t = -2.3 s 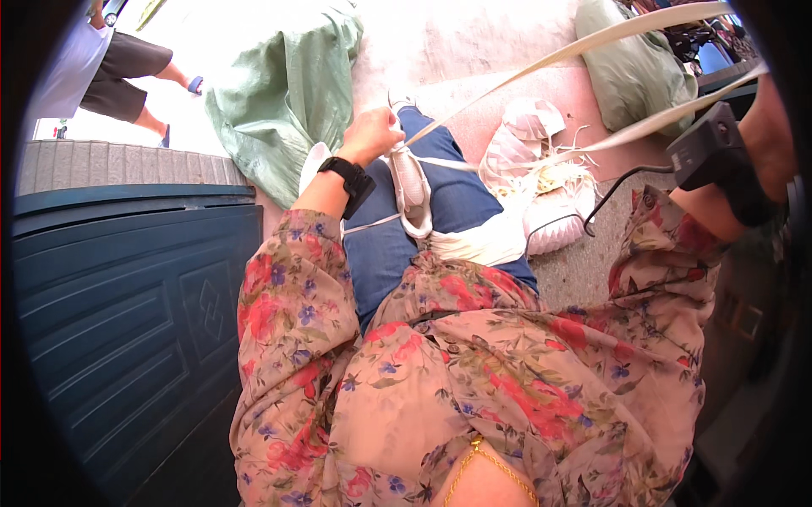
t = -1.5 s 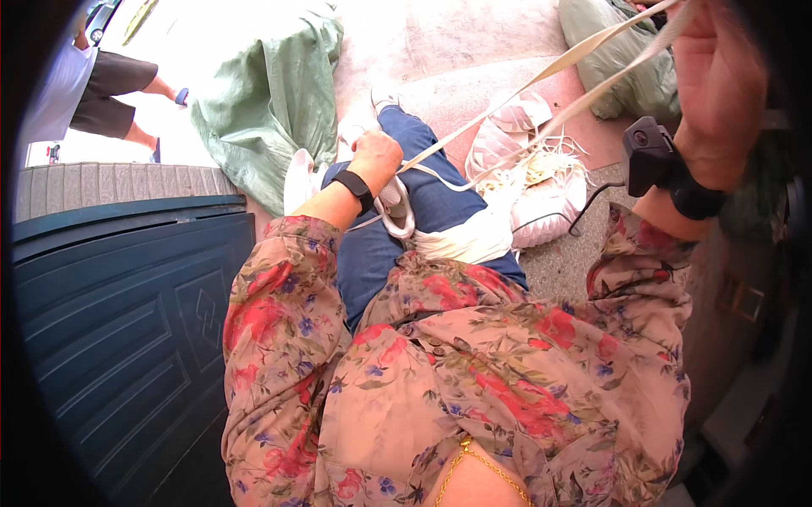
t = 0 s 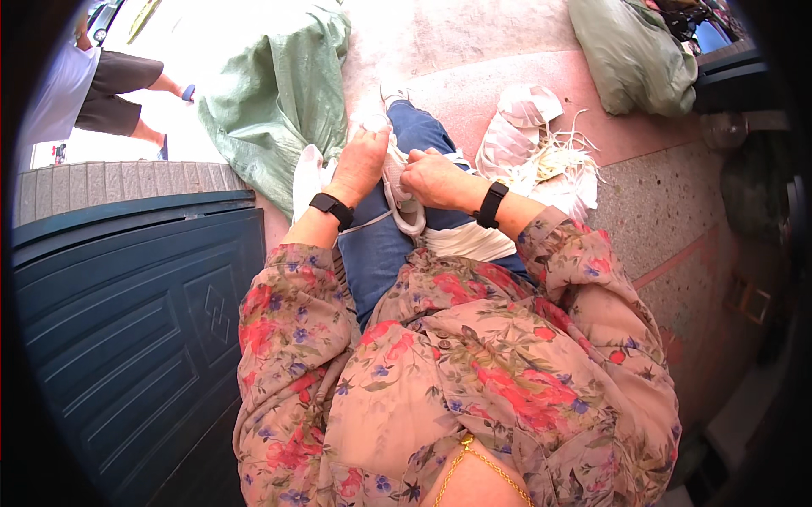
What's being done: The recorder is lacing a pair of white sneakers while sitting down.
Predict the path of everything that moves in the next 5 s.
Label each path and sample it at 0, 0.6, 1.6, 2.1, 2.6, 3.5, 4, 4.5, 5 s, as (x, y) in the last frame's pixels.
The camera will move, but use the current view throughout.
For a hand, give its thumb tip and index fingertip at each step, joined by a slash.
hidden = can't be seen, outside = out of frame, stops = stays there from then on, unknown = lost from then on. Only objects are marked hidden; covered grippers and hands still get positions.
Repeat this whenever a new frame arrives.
flat cream shoelace: (447, 156) (390, 153) hidden hidden (387, 146) (385, 149) stops
left hand: (378, 147)/(387, 128) (364, 146)/(362, 144) (369, 140)/(365, 143) (369, 130)/(357, 121) (169, 141)/(176, 148) (361, 160)/(363, 165) (364, 167)/(362, 166) (374, 161)/(371, 165) (379, 162)/(369, 165)

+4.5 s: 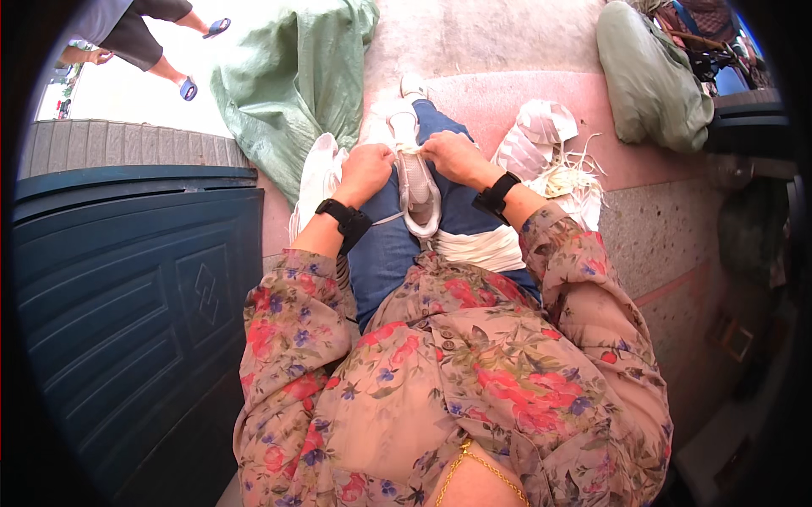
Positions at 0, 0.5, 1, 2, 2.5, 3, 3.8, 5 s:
flat cream shoelace: (409, 151) (411, 150) (406, 151) (426, 120) (563, 127) (480, 146) (426, 161) (459, 168)
left hand: (392, 158)/(388, 161) (398, 160)/(386, 161) (398, 175)/(394, 167) (427, 117)/(422, 104) (445, 148)/(442, 139) (421, 116)/(421, 114) (415, 143)/(413, 144) (403, 147)/(398, 137)
right hand: (426, 156)/(425, 157) (428, 157)/(430, 157) (432, 158)/(432, 154) (425, 164)/(425, 164) (674, 118)/(673, 109) unknown

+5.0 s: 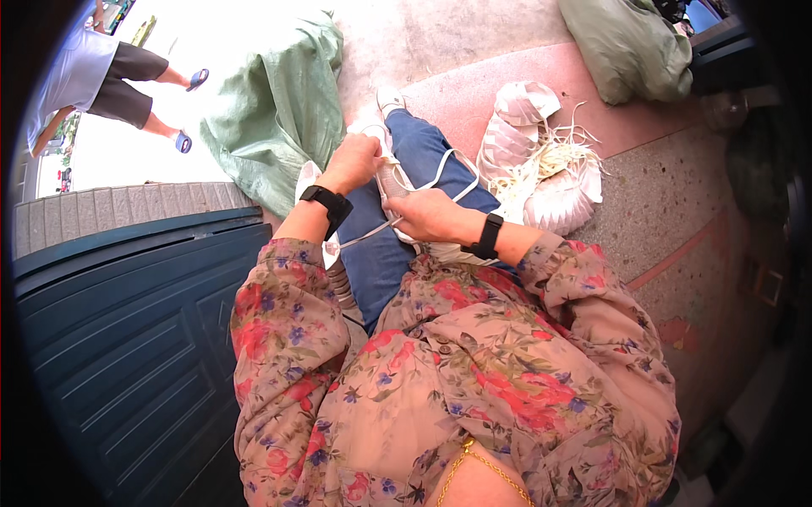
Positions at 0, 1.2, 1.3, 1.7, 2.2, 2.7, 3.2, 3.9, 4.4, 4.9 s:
flat cream shoelace: (438, 169) (383, 173) (379, 174) (374, 135) (402, 110) (439, 81) (382, 172) stops
left hand: (379, 160)/(372, 152) (369, 171)/(369, 174) (369, 173)/(369, 176) (342, 174)/(337, 167) (366, 159)/(366, 154) (395, 153)/(402, 153) (218, 214)/(215, 226) (366, 191)/(370, 191) (364, 185)/(367, 190) (372, 176)/(362, 183)
right hand: (401, 221)/(393, 208) (388, 176)/(387, 172) (386, 177)/(387, 173) (432, 30)/(462, 54) unknown

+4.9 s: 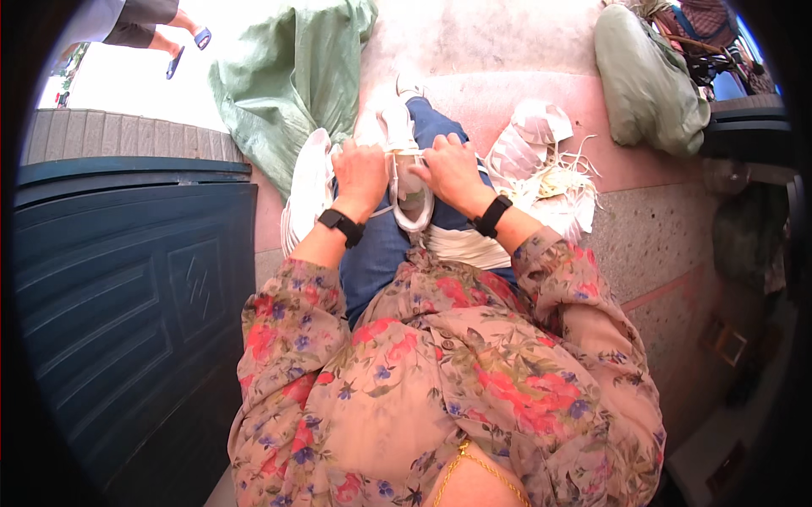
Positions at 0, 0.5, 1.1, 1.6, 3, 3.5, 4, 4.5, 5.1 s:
flat cream shoelace: (402, 152) (418, 150) (425, 125) (561, 133) (391, 154) (523, 132) (534, 111) (366, 160) (409, 160)
left hand: (390, 155)/(376, 159) (406, 153)/(402, 144) (434, 119)/(432, 111) (433, 148)/(434, 142) (347, 158)/(346, 154) (397, 157)/(393, 156) (436, 149)/(442, 158) (139, 114)/(146, 125) (312, 165)/(319, 165)

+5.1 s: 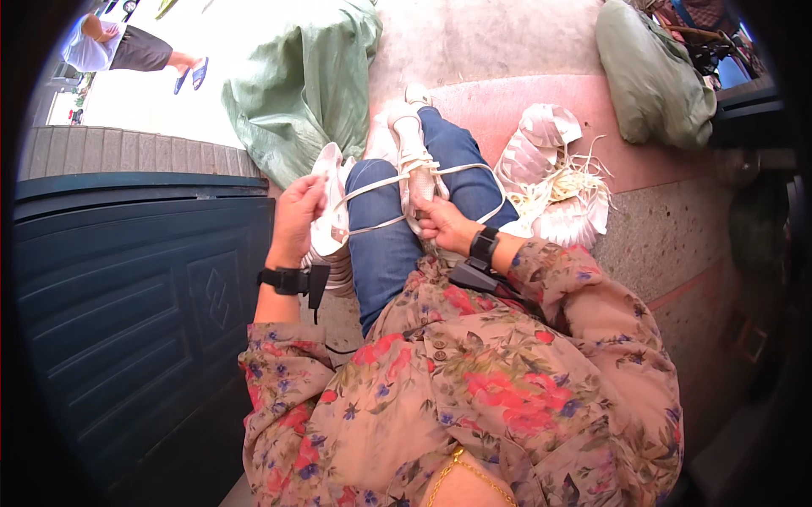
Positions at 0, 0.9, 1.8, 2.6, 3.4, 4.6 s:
flat cream shoelace: (414, 171) (420, 171) (483, 160) (507, 158) (528, 175) (502, 160)
left hand: (320, 181)/(327, 180) (391, 178)/(395, 183) (389, 172)/(388, 171) (405, 165)/(406, 170) (403, 180)/(402, 179) (420, 180)/(419, 182)
right hand: (415, 196)/(420, 202) (444, 206)/(447, 216) (653, 100)/(640, 104) (703, 121)/(691, 127) (735, 157)/(718, 166) (697, 74)/(675, 73)

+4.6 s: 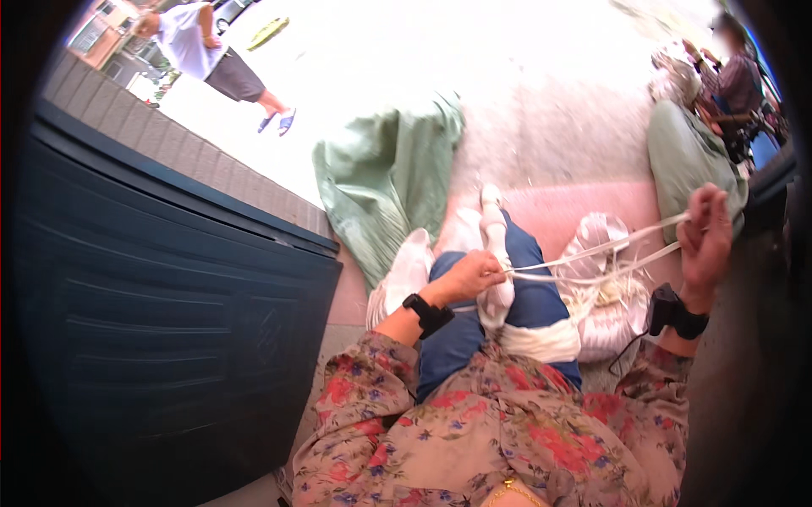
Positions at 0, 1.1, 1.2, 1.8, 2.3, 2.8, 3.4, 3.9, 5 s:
flat cream shoelace: (571, 266) (499, 268) (499, 269) (498, 270) (497, 268) (496, 267) (500, 271) (496, 265) (496, 275)
left hand: (498, 275)/(495, 277) (482, 280)/(485, 281) (486, 280)/(485, 280) (491, 279)/(491, 282) (490, 283)/(488, 287) (496, 281)/(494, 284) (493, 278)/(488, 261) (493, 278)/(489, 261) (494, 299)/(495, 291)
right hand: (717, 191)/(701, 194) (511, 291)/(503, 308) (512, 293)/(504, 309) (506, 299)/(504, 314) (503, 301)/(502, 317) (503, 301)/(502, 315) (498, 302)/(501, 321) (505, 278)/(504, 275) (510, 299)/(518, 293)

